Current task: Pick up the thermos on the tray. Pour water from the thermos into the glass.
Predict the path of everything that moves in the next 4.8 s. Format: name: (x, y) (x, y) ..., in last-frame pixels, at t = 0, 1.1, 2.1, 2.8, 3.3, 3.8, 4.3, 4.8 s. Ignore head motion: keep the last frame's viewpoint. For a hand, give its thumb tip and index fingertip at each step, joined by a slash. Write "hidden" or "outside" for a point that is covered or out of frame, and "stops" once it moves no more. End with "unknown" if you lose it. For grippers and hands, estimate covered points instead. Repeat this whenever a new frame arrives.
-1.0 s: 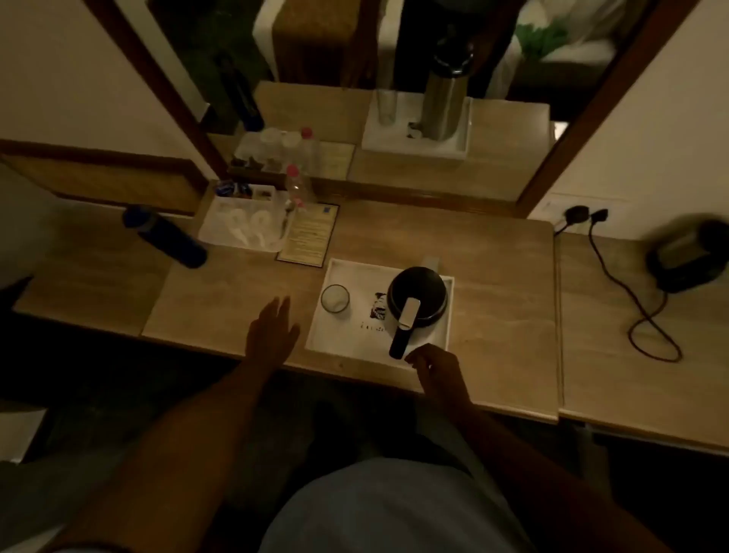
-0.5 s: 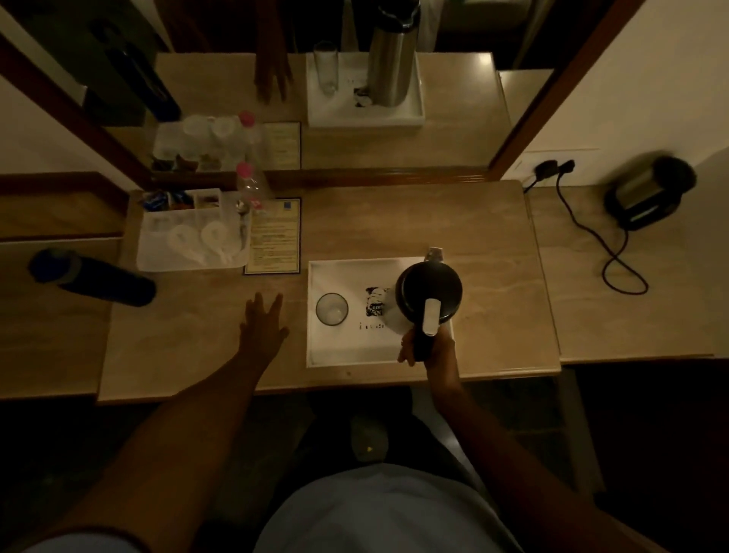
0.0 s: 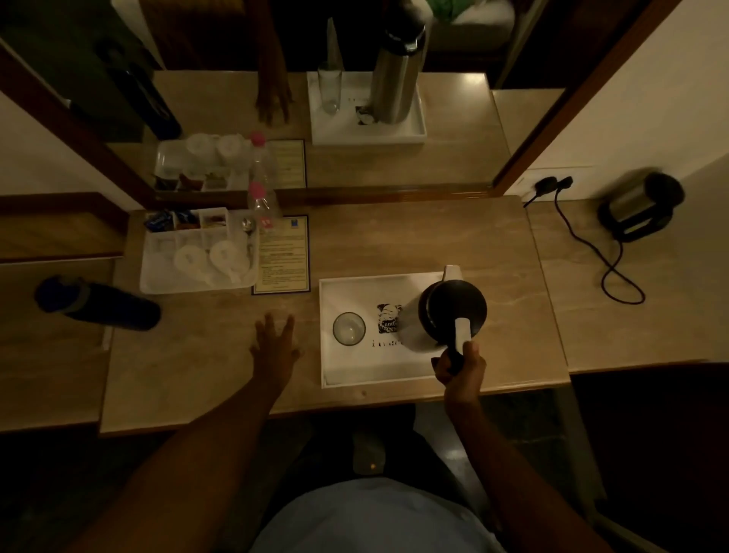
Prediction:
steel thermos with black lid: (444, 316) (406, 345) (408, 352) (410, 346) stops
right hand: (463, 340)/(447, 359) (418, 331)/(438, 366) (382, 327)/(407, 351) (372, 320)/(404, 345) (371, 320)/(401, 342) (372, 320)/(402, 342) stops

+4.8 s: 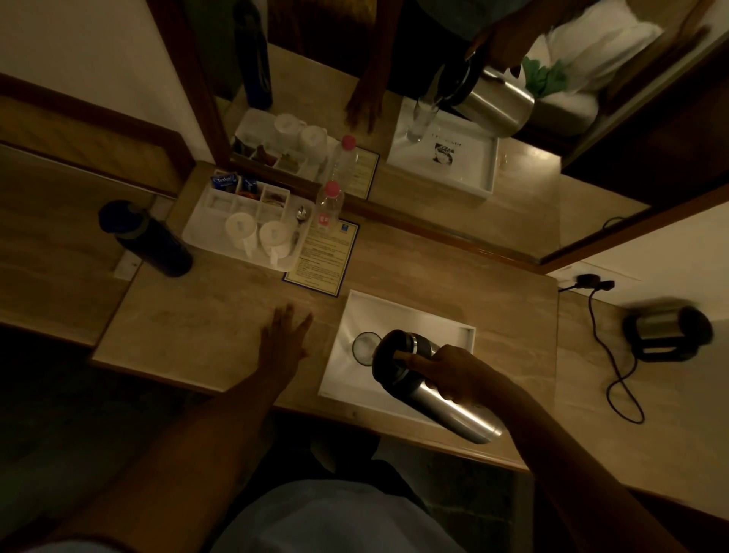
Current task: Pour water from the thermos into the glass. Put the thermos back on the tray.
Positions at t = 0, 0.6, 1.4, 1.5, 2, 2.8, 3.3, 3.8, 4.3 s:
steel thermos with black lid: (434, 387) (432, 386) (429, 386) (429, 386) (426, 384) (422, 380) (457, 358) (461, 359) (462, 362)
right hand: (407, 354)/(426, 380) (405, 353)/(422, 380) (404, 352)/(423, 381) (403, 352)/(423, 381) (405, 351)/(428, 390) (432, 360)/(433, 401) (495, 382)/(491, 403) (504, 393)/(481, 390) (505, 397)/(480, 400)

